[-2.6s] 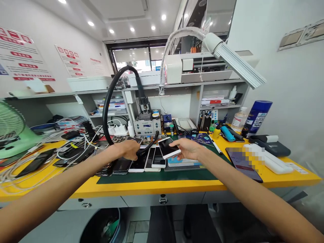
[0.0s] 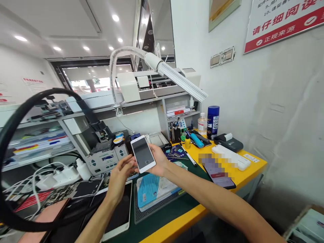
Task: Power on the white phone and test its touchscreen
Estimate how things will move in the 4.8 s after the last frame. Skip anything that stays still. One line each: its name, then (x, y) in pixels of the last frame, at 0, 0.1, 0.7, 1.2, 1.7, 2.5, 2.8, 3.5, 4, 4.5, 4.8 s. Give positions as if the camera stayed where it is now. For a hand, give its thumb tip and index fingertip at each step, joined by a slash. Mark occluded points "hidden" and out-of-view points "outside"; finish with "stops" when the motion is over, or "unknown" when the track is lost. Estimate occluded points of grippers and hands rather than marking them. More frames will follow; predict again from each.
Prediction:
white Mi phone: (143, 154) (142, 156) (145, 166) (145, 170) (144, 172) (139, 176) (143, 172) stops
left hand: (134, 162)/(135, 156) (135, 163)/(138, 157) (136, 176)/(141, 163) (136, 170)/(141, 165) (130, 162)/(143, 161) (131, 162)/(142, 169) (129, 161)/(144, 161) (129, 161)/(144, 161) (129, 162)/(144, 161) (128, 161)/(143, 162) (127, 161)/(142, 164)
right hand: (147, 145)/(139, 152) (146, 145)/(138, 152) (145, 155)/(136, 160) (144, 156)/(135, 163) (144, 158)/(135, 162) (137, 162)/(133, 166) (144, 158)/(136, 165) (144, 160)/(136, 161) (144, 159)/(136, 161) (144, 159)/(138, 162) (143, 160)/(133, 166)

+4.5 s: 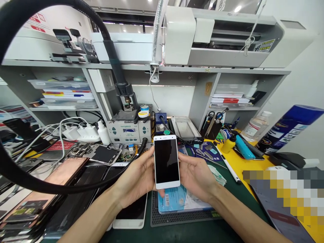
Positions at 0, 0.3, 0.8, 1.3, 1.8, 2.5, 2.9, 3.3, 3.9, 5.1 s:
white Mi phone: (167, 161) (165, 162) (164, 161) (164, 161) (164, 160) (164, 160) (165, 160) (165, 160) (164, 160) (153, 149)
left hand: (156, 148)/(175, 156) (154, 147)/(173, 158) (154, 147)/(171, 160) (154, 147)/(172, 158) (155, 147)/(172, 156) (154, 147)/(172, 158) (155, 146)/(173, 159) (155, 146)/(172, 161) (154, 147)/(173, 156) (144, 140)/(160, 143)
right hand: (177, 153)/(169, 154) (175, 153)/(160, 155) (175, 153)/(159, 156) (175, 153)/(159, 152) (175, 152)/(158, 157) (175, 153)/(160, 154) (175, 153)/(161, 155) (175, 153)/(162, 156) (175, 154)/(163, 155) (188, 192)/(177, 152)

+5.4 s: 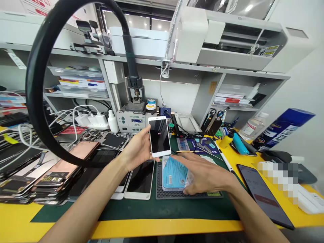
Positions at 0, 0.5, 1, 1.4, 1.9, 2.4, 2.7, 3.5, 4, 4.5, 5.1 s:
white Mi phone: (159, 136) (156, 134) (166, 143) (168, 145) (170, 149) stops
thin screwdriver: hidden hidden (185, 151) (187, 148) (240, 105) (218, 113) (217, 114) hidden hidden hidden hidden
metal tweezers: hidden hidden hidden hidden (212, 150) (212, 150) (212, 150) (212, 150) (218, 143) (240, 110) (230, 114)
left hand: (153, 127)/(166, 135) (150, 125)/(163, 129) (162, 133)/(172, 135) (165, 135)/(172, 136) (168, 137)/(174, 138) (167, 138)/(175, 140) (168, 139)/(175, 141) (168, 140)/(175, 142) stops
right hand: (187, 195)/(172, 155) (189, 168)/(181, 147) (192, 151)/(193, 149) (192, 151)/(193, 148) (221, 112)/(224, 110) (217, 108)/(220, 106) (218, 107)/(222, 105) (216, 123)/(219, 122) (217, 145)/(217, 144) (238, 106)/(239, 109) (226, 111)/(227, 112)

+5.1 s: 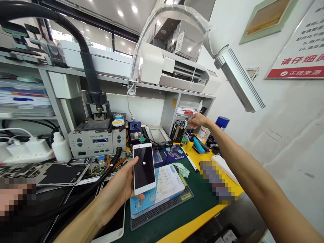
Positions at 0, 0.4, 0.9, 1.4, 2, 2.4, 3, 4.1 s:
white Mi phone: (144, 168) (144, 168) (145, 168) (145, 169) (145, 168) (134, 158) (121, 152) (133, 157)
crumpled pale green cloth: (181, 170) (181, 170) (181, 170) (181, 170) (181, 170) (177, 154) (141, 165) hidden
left hand: (142, 158)/(147, 157) (143, 158)/(150, 158) (143, 158)/(149, 158) (144, 159)/(148, 157) (144, 159)/(149, 158) (132, 152)/(140, 148) (118, 147)/(126, 140) (133, 153)/(137, 148)
right hand: (186, 122)/(187, 122) (180, 125)/(182, 125) (177, 126)/(180, 124) (179, 127)/(181, 124) (182, 152)/(183, 149) (177, 152)/(178, 152) (154, 150)/(153, 147) unknown

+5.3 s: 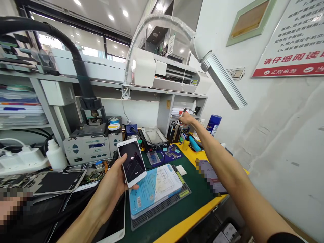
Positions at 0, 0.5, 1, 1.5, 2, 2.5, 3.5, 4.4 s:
white Mi phone: (132, 162) (132, 162) (133, 162) (132, 161) (136, 164) (137, 165) (139, 164) (144, 165)
large dark smartphone: (212, 177) (212, 177) (212, 177) (212, 177) (214, 174) (213, 169) stops
left hand: (131, 156)/(136, 153) (131, 156)/(136, 153) (132, 156)/(138, 154) (131, 156)/(137, 151) (134, 158)/(140, 153) (135, 159)/(140, 154) (132, 155)/(146, 155) (135, 155)/(150, 161)
right hand: (176, 118)/(178, 118) (177, 118)/(179, 117) (177, 120)/(178, 119) (206, 158)/(213, 142) (216, 181)/(224, 170) (215, 176)/(221, 167) (166, 155)/(161, 150) (155, 170)/(142, 159)

